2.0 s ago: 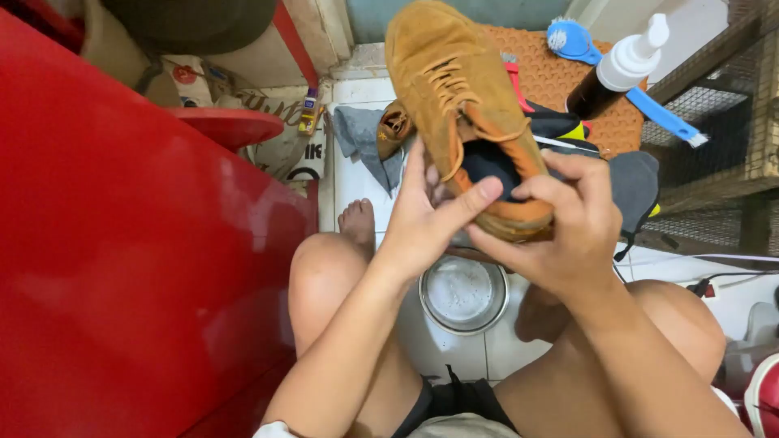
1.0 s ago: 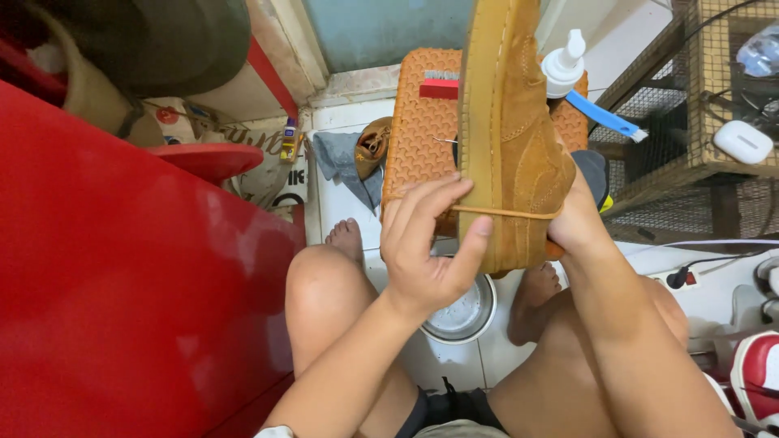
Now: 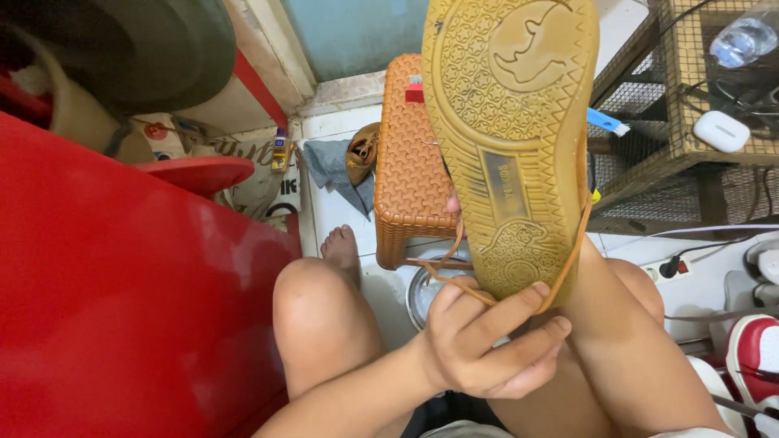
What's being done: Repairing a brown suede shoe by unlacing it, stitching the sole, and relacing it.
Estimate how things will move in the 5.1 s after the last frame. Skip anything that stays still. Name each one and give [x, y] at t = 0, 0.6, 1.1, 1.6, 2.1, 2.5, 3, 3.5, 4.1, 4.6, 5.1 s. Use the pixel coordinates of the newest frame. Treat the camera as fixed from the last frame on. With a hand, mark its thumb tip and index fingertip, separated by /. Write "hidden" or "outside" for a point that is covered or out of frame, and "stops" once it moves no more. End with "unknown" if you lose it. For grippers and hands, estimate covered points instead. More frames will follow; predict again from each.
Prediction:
brown suede shoe: [511, 140] [497, 138] [453, 162] [345, 176] [329, 167] [347, 168] [359, 167] stops
thin metal pick: hidden hidden hidden [467, 145] [468, 120] [478, 208] [468, 210] [468, 206] stops
tan shoelace: [554, 290] [548, 293] [524, 313] [396, 227] [446, 246] [461, 262] [467, 258] stops
left hand: [549, 348]/[563, 329] [549, 342]/[555, 330] [417, 230]/[344, 158] [308, 187]/[335, 131] [313, 207]/[318, 149] [331, 217]/[333, 164] [337, 211]/[345, 159] [344, 217]/[348, 163] [349, 219]/[339, 166] [349, 221]/[338, 167] [349, 220]/[332, 168]
right hand: [490, 204]/[485, 178] [483, 214]/[470, 196] [467, 220]/[441, 202] [479, 149]/[467, 147] [486, 128]/[474, 117] [495, 204]/[484, 198] [507, 205]/[478, 204] [508, 201]/[478, 199] [501, 203]/[478, 199] [507, 194]/[479, 198] [517, 196]/[479, 196]

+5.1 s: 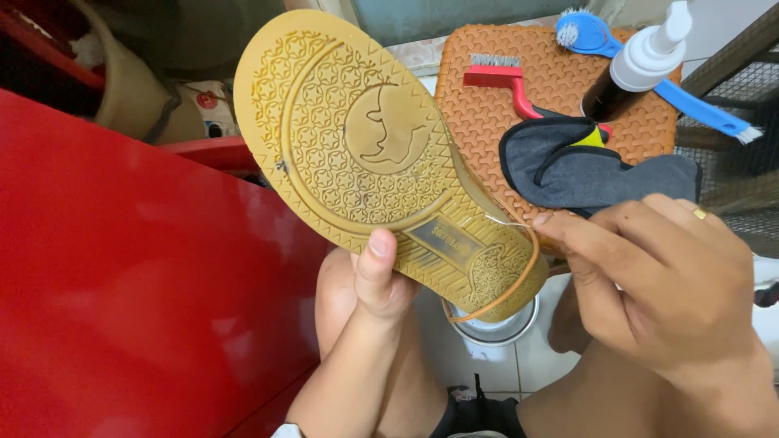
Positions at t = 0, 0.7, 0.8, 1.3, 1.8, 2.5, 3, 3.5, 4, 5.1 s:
brown suede shoe: [391, 168] [392, 168] [392, 168] [392, 167] [391, 168] [386, 188] [390, 194] [394, 194] [397, 192] [396, 187]
thin metal pick: [526, 224] [527, 227] [529, 226] [528, 226] [526, 228] [507, 252] [504, 253] [507, 249] [510, 247] [518, 245]
tan shoelace: [512, 290] [513, 288] [513, 288] [514, 289] [513, 289] [483, 330] [490, 337] [492, 334] [495, 332] [495, 325]
left hand: [379, 234]/[367, 166] [383, 234]/[367, 164] [383, 235]/[367, 164] [382, 234]/[370, 163] [381, 234]/[374, 164] [329, 222]/[356, 156] [336, 230]/[359, 162] [339, 230]/[363, 164] [345, 228]/[365, 163] [352, 228]/[369, 164]
right hand: [592, 226]/[541, 221] [575, 227]/[541, 224] [579, 225]/[544, 223] [574, 233]/[545, 222] [571, 229]/[541, 224] [556, 251]/[526, 242] [542, 251]/[523, 244] [543, 248]/[526, 244] [545, 246]/[526, 242] [564, 246]/[532, 238]

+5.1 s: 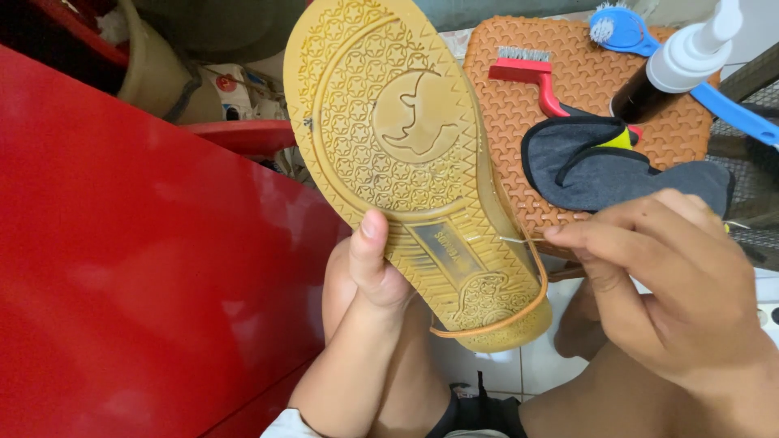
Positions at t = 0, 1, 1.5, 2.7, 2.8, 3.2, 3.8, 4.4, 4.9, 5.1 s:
brown suede shoe: [417, 176] [401, 166] [393, 164] [406, 162] [408, 158] [404, 143] [398, 144] [403, 150] stops
thin metal pick: [540, 241] [527, 226] [512, 223] [533, 213] [522, 217] [522, 208] [533, 196] [522, 206] stops
tan shoelace: [511, 320] [506, 297] [498, 291] [504, 286] [504, 282] [503, 274] [504, 269] [516, 276] stops
left hand: [371, 216]/[391, 152] [369, 215]/[372, 151] [362, 209]/[369, 149] [389, 204]/[371, 132] [392, 203]/[376, 135] [398, 204]/[379, 133] [390, 206]/[381, 143] [381, 208]/[371, 142] stops
right hand: [588, 244]/[555, 235] [578, 218]/[543, 224] [552, 225]/[523, 222] [568, 217]/[548, 212] [561, 219]/[534, 217] [553, 208]/[530, 207] [568, 194]/[546, 198] [572, 204]/[534, 202] [556, 203]/[532, 200] [559, 205]/[533, 203]

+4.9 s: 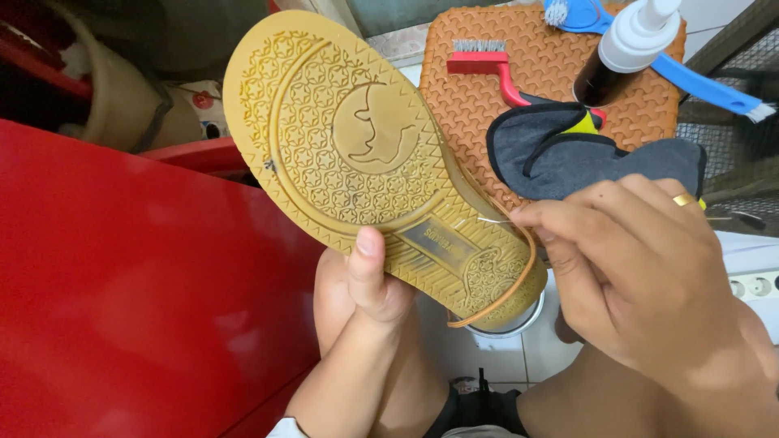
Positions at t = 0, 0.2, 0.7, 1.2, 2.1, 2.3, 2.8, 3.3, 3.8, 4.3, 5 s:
right hand: [545, 220]/[520, 217] [549, 222]/[522, 220] [541, 216]/[515, 219] [561, 205]/[530, 212] [542, 218]/[518, 223] [555, 202]/[530, 213] [539, 215]/[519, 222] [554, 204]/[530, 213] [539, 211]/[516, 219] [554, 207]/[529, 213] [551, 208]/[526, 216]

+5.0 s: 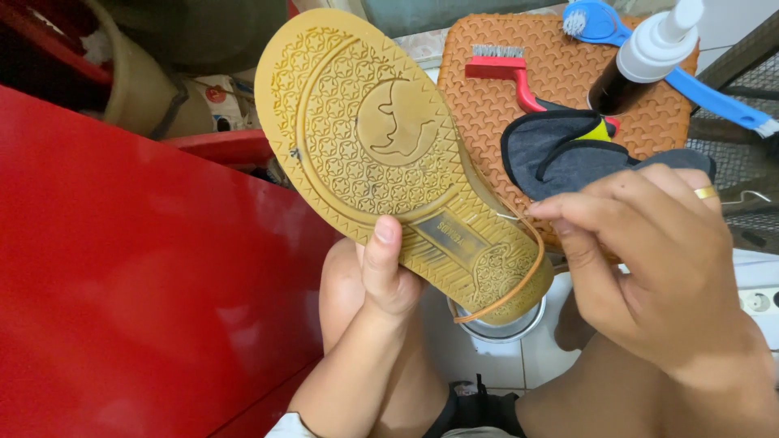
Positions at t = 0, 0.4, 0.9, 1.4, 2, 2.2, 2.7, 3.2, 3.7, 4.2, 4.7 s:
brown suede shoe: [402, 167] [404, 164] [409, 164] [404, 162] [423, 181] [423, 183] [435, 212] [499, 259] [525, 248] [530, 244] [535, 245]
thin metal pick: [526, 218] [523, 215] [533, 202] [546, 162] [577, 203] [576, 201] [598, 177] [617, 253] [634, 244] [631, 240] [640, 235]
tan shoelace: [517, 290] [517, 287] [520, 286] [511, 283] [508, 309] [505, 314] [482, 352] [480, 415] [504, 408] [507, 402] [510, 403]
left hand: [386, 222]/[370, 155] [388, 218]/[377, 154] [395, 218]/[380, 150] [359, 207]/[374, 137] [381, 212]/[381, 147] [384, 214]/[384, 145] [423, 239]/[436, 178] [459, 317]/[485, 216] [480, 320]/[512, 210] [485, 315]/[515, 203] [493, 317]/[521, 205]
right hand: [562, 207]/[538, 215] [562, 207]/[536, 213] [572, 200]/[545, 201] [566, 178]/[549, 167] [546, 199]/[553, 209] [548, 195]/[550, 198] [621, 178]/[589, 163] [658, 252]/[647, 257] [665, 239]/[648, 243] [660, 243]/[648, 240] [681, 236]/[664, 238]

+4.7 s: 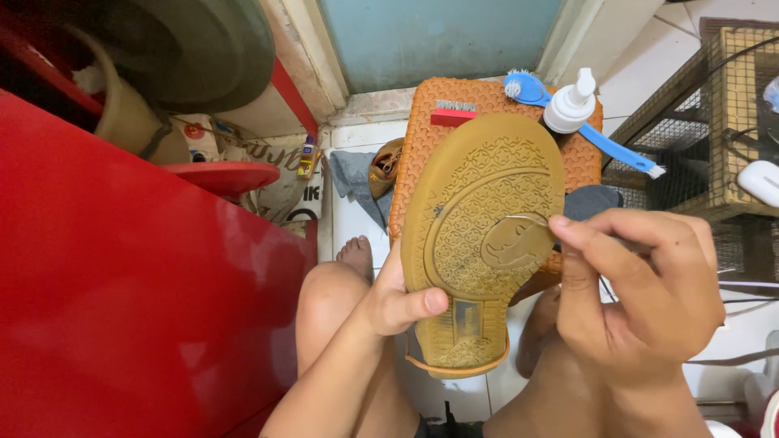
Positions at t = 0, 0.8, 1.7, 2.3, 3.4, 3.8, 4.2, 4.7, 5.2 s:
brown suede shoe: [477, 241] [477, 241] [370, 186] [373, 190] [431, 165] [426, 167] [412, 160] [431, 171] [435, 177]
thin metal pick: [548, 226] [538, 228] [490, 180] hidden hidden hidden [471, 238] stops
tan shoelace: [463, 371] [463, 369] [442, 259] [439, 300] [424, 151] [414, 152] [417, 154] [439, 178] [441, 175]
left hand: [446, 296]/[467, 214] [445, 295]/[470, 213] [331, 176]/[350, 147] [320, 194]/[339, 151] [429, 191]/[412, 161] [411, 176]/[394, 160] [398, 172]/[394, 153] [414, 187]/[413, 165] [413, 187]/[413, 167]
right hand: [574, 226]/[562, 226] [564, 229]/[554, 226] [520, 196]/[493, 181] [462, 252]/[447, 189] [472, 187]/[467, 173] [433, 180]/[435, 157] [430, 185]/[431, 166] [449, 198]/[453, 175] [457, 181]/[459, 181]

